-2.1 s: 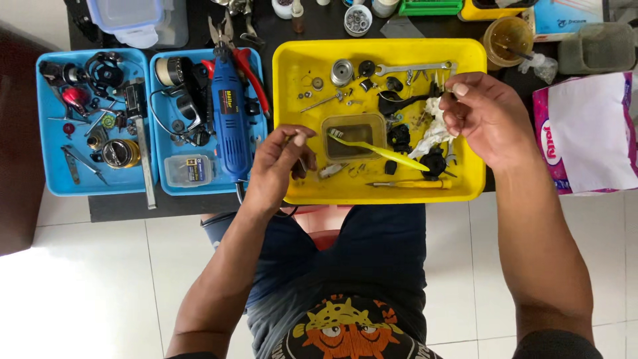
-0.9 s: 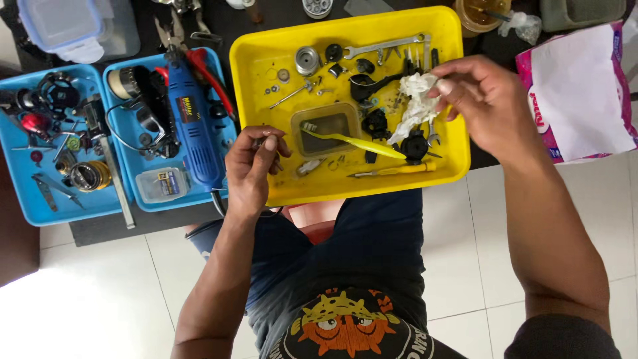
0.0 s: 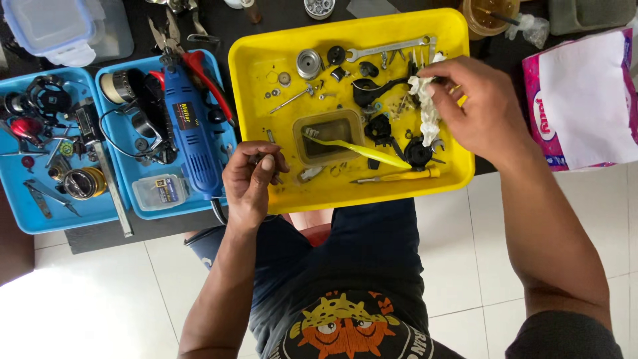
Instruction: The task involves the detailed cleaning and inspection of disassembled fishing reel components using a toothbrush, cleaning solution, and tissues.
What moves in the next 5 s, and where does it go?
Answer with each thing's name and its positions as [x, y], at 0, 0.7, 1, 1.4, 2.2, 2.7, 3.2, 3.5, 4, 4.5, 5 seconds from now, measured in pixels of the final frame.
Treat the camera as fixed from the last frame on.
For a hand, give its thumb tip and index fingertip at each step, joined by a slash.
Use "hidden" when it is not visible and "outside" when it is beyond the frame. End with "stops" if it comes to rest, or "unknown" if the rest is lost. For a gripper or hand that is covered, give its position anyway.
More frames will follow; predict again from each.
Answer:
crumpled white tissue: [426, 103] [436, 78] [436, 78] [445, 53] [424, 59] [420, 67] stops
small clear plastic tub of cleaning solution: [329, 137] [329, 137] [329, 137] [329, 137] [329, 137] [329, 137] [325, 134] [311, 106] [309, 131] stops
yellow-green toothbrush: [357, 150] [357, 150] [357, 150] [357, 150] [357, 150] [357, 150] [351, 146] [341, 122] [335, 147] [328, 145] [328, 145]
black reel crank handle: [254, 160] [267, 164] [275, 165] [276, 162] [264, 166] [209, 159] [274, 170] [277, 152] [275, 163] [263, 180] [251, 189]
black handle cap screw: [437, 81] hidden hidden hidden hidden [404, 89] [374, 120] [364, 86] [354, 116] hidden hidden
left hand: [269, 161]/[273, 151] [280, 161]/[279, 146] [283, 160]/[281, 145] [286, 163]/[283, 151] [272, 161]/[271, 148] [197, 145]/[216, 139] [291, 165]/[280, 126] [264, 142]/[261, 99] [263, 149]/[270, 116] [247, 178]/[257, 136] [235, 190]/[246, 148]
right hand: [427, 92]/[421, 75] [396, 112]/[392, 103] [399, 116]/[398, 112] [428, 96]/[435, 91] [442, 68]/[442, 63] [407, 79]/[411, 82] [378, 116]/[374, 120] [362, 74]/[364, 82] [352, 105]/[359, 109] [381, 109]/[373, 101] [367, 108]/[370, 106]

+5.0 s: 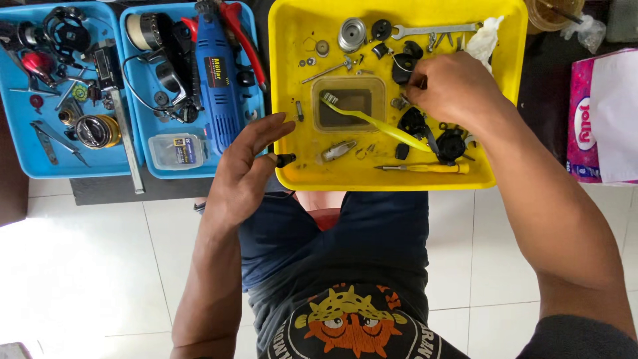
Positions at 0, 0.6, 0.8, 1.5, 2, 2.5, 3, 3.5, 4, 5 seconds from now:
grey metal drive gear with shaft: [400, 102] [400, 102] [408, 102] [407, 104] [413, 105] [371, 151] [376, 161] [365, 159] [368, 150] [359, 165]
black reel crank handle: [283, 160] [277, 166] [279, 166] [286, 173] [342, 182] [348, 197] [327, 195] [331, 195] [337, 190] [322, 191]
black handle cap screw: hidden hidden hidden hidden [438, 100] [394, 153] [393, 173] [416, 154] [396, 162] [383, 162]
left hand: [267, 159]/[283, 116] [259, 169]/[278, 126] [261, 173]/[281, 132] [266, 172]/[292, 143] [351, 152]/[354, 135] [376, 185]/[367, 144] [387, 197]/[373, 148] [371, 176]/[355, 147] [369, 164]/[356, 138] [361, 183]/[349, 147]
right hand: [409, 91]/[410, 90] [419, 99]/[410, 93] [419, 98]/[414, 94] [422, 108]/[416, 100] [425, 113]/[425, 102] [390, 156]/[388, 146] [380, 174]/[379, 157] [407, 167]/[420, 139] [387, 172]/[401, 153] [383, 178]/[388, 153]

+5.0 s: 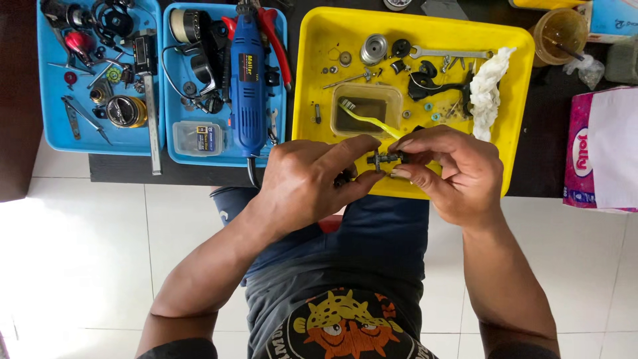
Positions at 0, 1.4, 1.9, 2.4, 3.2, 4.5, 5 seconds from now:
left hand: [380, 175]/[373, 140] [382, 177]/[379, 144] [380, 175]/[382, 144] [383, 175]/[384, 144] stops
right hand: [400, 172]/[408, 149] [415, 157]/[397, 159] [406, 168]/[397, 150] [419, 153]/[400, 158] [410, 172]/[400, 154] [426, 162]/[398, 156] [407, 167]/[394, 153]

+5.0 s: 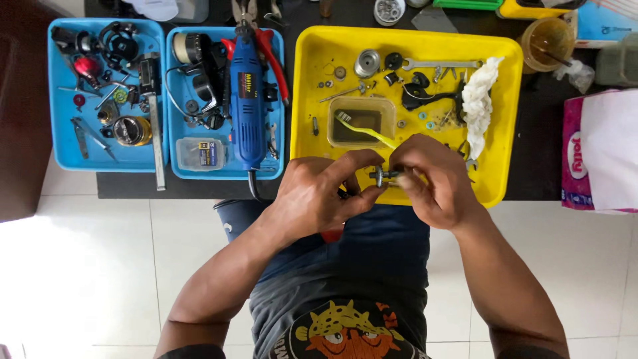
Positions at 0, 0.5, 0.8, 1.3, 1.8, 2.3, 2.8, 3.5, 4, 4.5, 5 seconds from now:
grey metal drive gear with shaft: [379, 176] [377, 175] [377, 176] [378, 177] [382, 178] [379, 177] [376, 173] [379, 172] [365, 160] [346, 149] [398, 150]
black reel crank handle: [344, 192] [343, 192] [341, 192] [343, 192] [346, 194] [344, 194] [340, 191] [343, 189] [332, 176] [311, 170] [358, 164]
black handle cap screw: [397, 176] [398, 173] [397, 173] [399, 175] [401, 179] [398, 178] [396, 173] [399, 172] [384, 158] [417, 146] [423, 158]
left hand: [377, 189]/[380, 157] [374, 188]/[378, 158] [373, 188]/[378, 158] [375, 191]/[380, 160] [379, 191]/[382, 160] [377, 189]/[381, 159] [374, 189]/[378, 156] [376, 185]/[380, 155] [364, 174]/[367, 143] [348, 166]/[348, 133] [394, 166]/[395, 137]
right hand: [400, 176]/[388, 163] [402, 184]/[388, 165] [397, 181]/[393, 169] [409, 181]/[393, 164] [409, 172]/[389, 169] [403, 177]/[388, 168] [392, 183]/[389, 162] [407, 160]/[387, 165] [382, 163]/[376, 143] [415, 152]/[400, 142] [427, 161]/[409, 147]

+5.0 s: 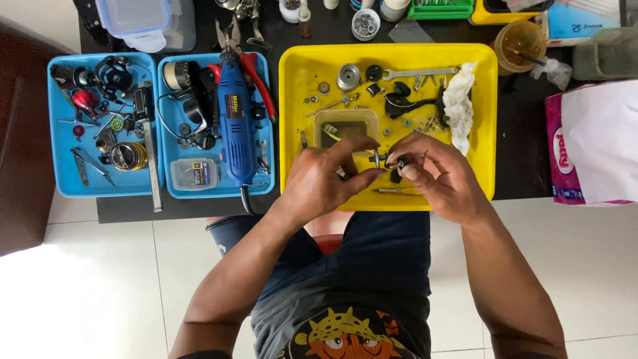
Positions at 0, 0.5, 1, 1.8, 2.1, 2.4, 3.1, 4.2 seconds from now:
yellow-green toothbrush: [363, 153] [363, 153] [363, 153] [361, 166] [351, 179] [344, 194] [343, 193] [344, 152]
grey metal drive gear with shaft: [377, 158] [414, 126] [408, 129] stops
black reel crank handle: [341, 174] [322, 140] [310, 135] [347, 197] [343, 195] [335, 226] [332, 227] [336, 177]
black handle cap screw: [401, 164] [412, 141] [422, 121] [392, 130] [381, 133] [370, 137] [361, 130] [370, 207]
left hand: [376, 173]/[374, 145] [350, 144]/[354, 120] [322, 139]/[330, 119] [353, 163]/[359, 178] [352, 162]/[351, 183] [350, 190]/[342, 209] [349, 190]/[340, 205] [347, 136]/[338, 163]
right hand: [404, 166]/[387, 154] [422, 125]/[422, 121] [419, 134]/[416, 122] [371, 178]/[367, 179] [371, 178]/[363, 176] [370, 148]/[365, 127] [365, 137]/[359, 124] [374, 211]/[357, 204]

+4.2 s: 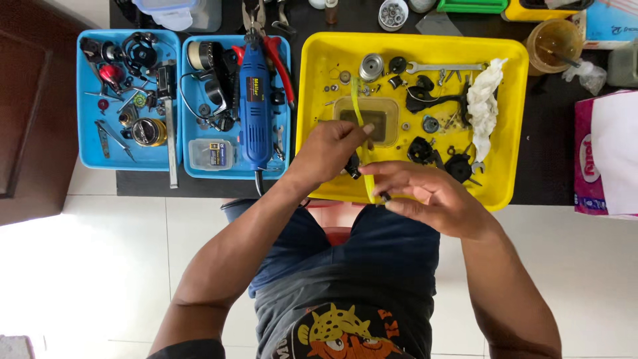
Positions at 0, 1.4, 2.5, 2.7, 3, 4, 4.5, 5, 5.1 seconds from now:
yellow-green toothbrush: [363, 141] [361, 119] stops
black handle cap screw: [385, 197] [391, 160] [385, 163] [381, 168] stops
left hand: [367, 125]/[356, 152] [368, 181]/[356, 156] [355, 169]/[345, 163] [350, 162]/[342, 172] [347, 160]/[339, 168] [353, 167]/[351, 159] [345, 168]/[349, 160] [338, 161]/[353, 157] [336, 157]/[352, 154]
right hand: [389, 202]/[372, 193] [384, 173]/[386, 144] [382, 173]/[383, 162] [377, 164]/[385, 175] [388, 175]/[384, 160] [384, 177]/[381, 178] [371, 176]/[373, 161] [386, 178]/[374, 173] [381, 193]/[370, 160]

